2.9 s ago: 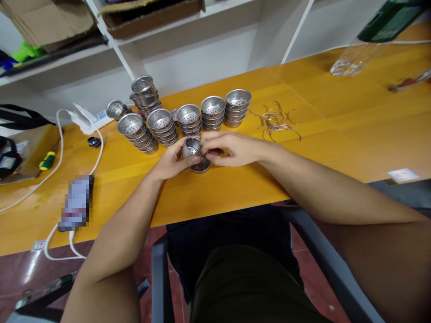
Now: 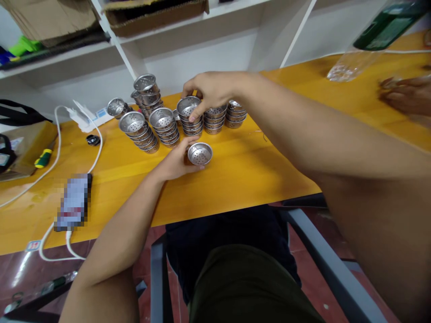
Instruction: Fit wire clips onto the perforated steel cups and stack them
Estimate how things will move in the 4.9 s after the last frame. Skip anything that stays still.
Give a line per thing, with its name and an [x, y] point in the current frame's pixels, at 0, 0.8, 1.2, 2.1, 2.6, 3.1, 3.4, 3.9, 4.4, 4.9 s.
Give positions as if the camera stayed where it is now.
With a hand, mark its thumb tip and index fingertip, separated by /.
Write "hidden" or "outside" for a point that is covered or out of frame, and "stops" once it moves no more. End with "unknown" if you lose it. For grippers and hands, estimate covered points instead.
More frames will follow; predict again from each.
perforated steel cup: [200, 154] [197, 154] [198, 152] [201, 149] [204, 148] [205, 145] [209, 143] [217, 100] stops
left hand: [204, 170]/[200, 140] [208, 170]/[207, 151] [208, 169]/[206, 153] [203, 165]/[201, 139] [203, 163]/[198, 140] [203, 159]/[200, 137] [203, 160]/[203, 135] [203, 163]/[206, 147] stops
right hand: [188, 123]/[185, 101] [208, 164]/[213, 160] [200, 162]/[213, 153] [249, 139]/[254, 133] [253, 130]/[256, 131] [233, 145]/[234, 137] [209, 159]/[188, 130] [214, 111]/[211, 96] [201, 99]/[210, 87] [165, 103]/[188, 113]

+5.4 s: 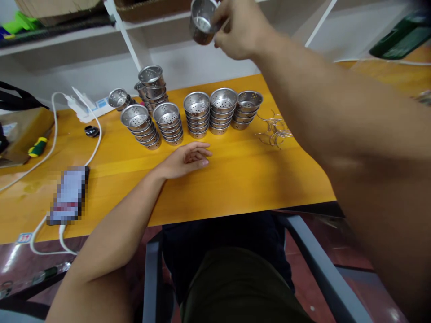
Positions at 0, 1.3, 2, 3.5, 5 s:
perforated steel cup: [204, 20] [203, 142] [203, 142] [249, 91] [250, 91]
left hand: [206, 165]/[211, 149] [205, 163]/[200, 131] [197, 149]/[200, 137] [206, 162]/[209, 147] [207, 162]/[211, 151]
right hand: [180, 78]/[195, 87] [206, 154]/[215, 153] [228, 148]/[231, 147] [241, 102]/[244, 89] [250, 65]/[251, 59]

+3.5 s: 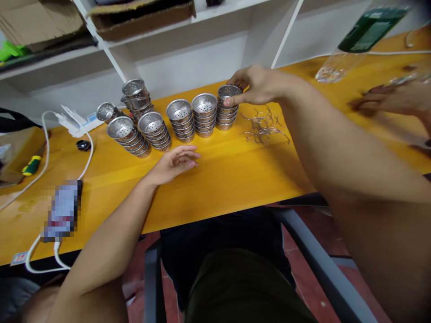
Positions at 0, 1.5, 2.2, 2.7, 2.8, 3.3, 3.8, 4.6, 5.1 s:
perforated steel cup: [106, 111] [106, 111] [106, 111] [106, 111] [106, 112] [69, 112] [75, 89] [196, 140] [201, 141]
left hand: [194, 166]/[197, 151] [195, 166]/[199, 155] [169, 163]/[171, 156] [123, 108]/[106, 117] [123, 102]/[117, 112] [108, 115]/[70, 119] [143, 121]/[100, 100] [214, 158]/[199, 132] [212, 159]/[197, 130]
right hand: [224, 106]/[226, 94] [224, 72]/[227, 66] [217, 87]/[216, 79] [244, 81]/[237, 86] [243, 83]/[237, 87] [239, 89]/[235, 91] [240, 85]/[238, 80] [205, 146]/[195, 137] [203, 158]/[205, 145]

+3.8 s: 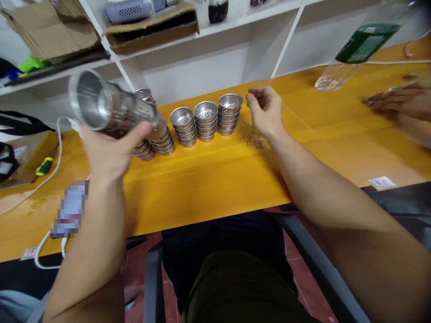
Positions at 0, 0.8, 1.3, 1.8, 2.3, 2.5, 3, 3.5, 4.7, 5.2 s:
perforated steel cup: [92, 100] [198, 144] [202, 145] [204, 137] [196, 137] [199, 140] [199, 140] [113, 129] [123, 129] [127, 130]
perforated steel cup: hidden hidden hidden [197, 152] [207, 155] stops
left hand: [148, 127]/[111, 108] [214, 162]/[200, 137] [212, 163]/[199, 135] [210, 165]/[191, 125] [205, 163]/[187, 125] [207, 164]/[191, 126] [208, 168]/[188, 127] [129, 137]/[97, 120] [136, 134]/[114, 119] [107, 141]/[88, 115]
right hand: [239, 93]/[239, 89] [206, 150]/[197, 142] [203, 161]/[206, 149] [204, 160]/[208, 138] [205, 151]/[210, 142] [204, 154]/[213, 143] [225, 140]/[228, 139] [253, 130]/[263, 132] [255, 111]/[260, 116] [214, 159]/[202, 147]

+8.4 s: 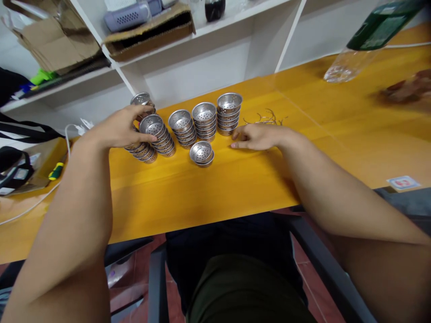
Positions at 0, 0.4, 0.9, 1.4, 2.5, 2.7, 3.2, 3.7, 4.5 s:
perforated steel cup: [201, 153] [201, 153] [201, 150] [197, 152] [195, 152] [194, 151] [202, 149] [178, 111] [177, 115]
perforated steel cup: [204, 161] [204, 161] [204, 161] [195, 162] [193, 162] [193, 160] [195, 159] [199, 156] [199, 156]
left hand: [158, 119]/[150, 112] [164, 139]/[157, 120] [182, 151]/[174, 123] [208, 170]/[199, 139] [204, 164]/[191, 138] [206, 165]/[187, 139] [206, 166]/[191, 140] [196, 154]/[188, 138] [200, 159]/[187, 140]
right hand: [231, 146]/[234, 147] [223, 145]/[229, 142] [210, 158]/[206, 158] [208, 166]/[202, 165] [218, 163]/[222, 160] [231, 153]/[235, 149] [199, 164]/[190, 139] [169, 126]/[173, 108] [177, 125]/[173, 112]

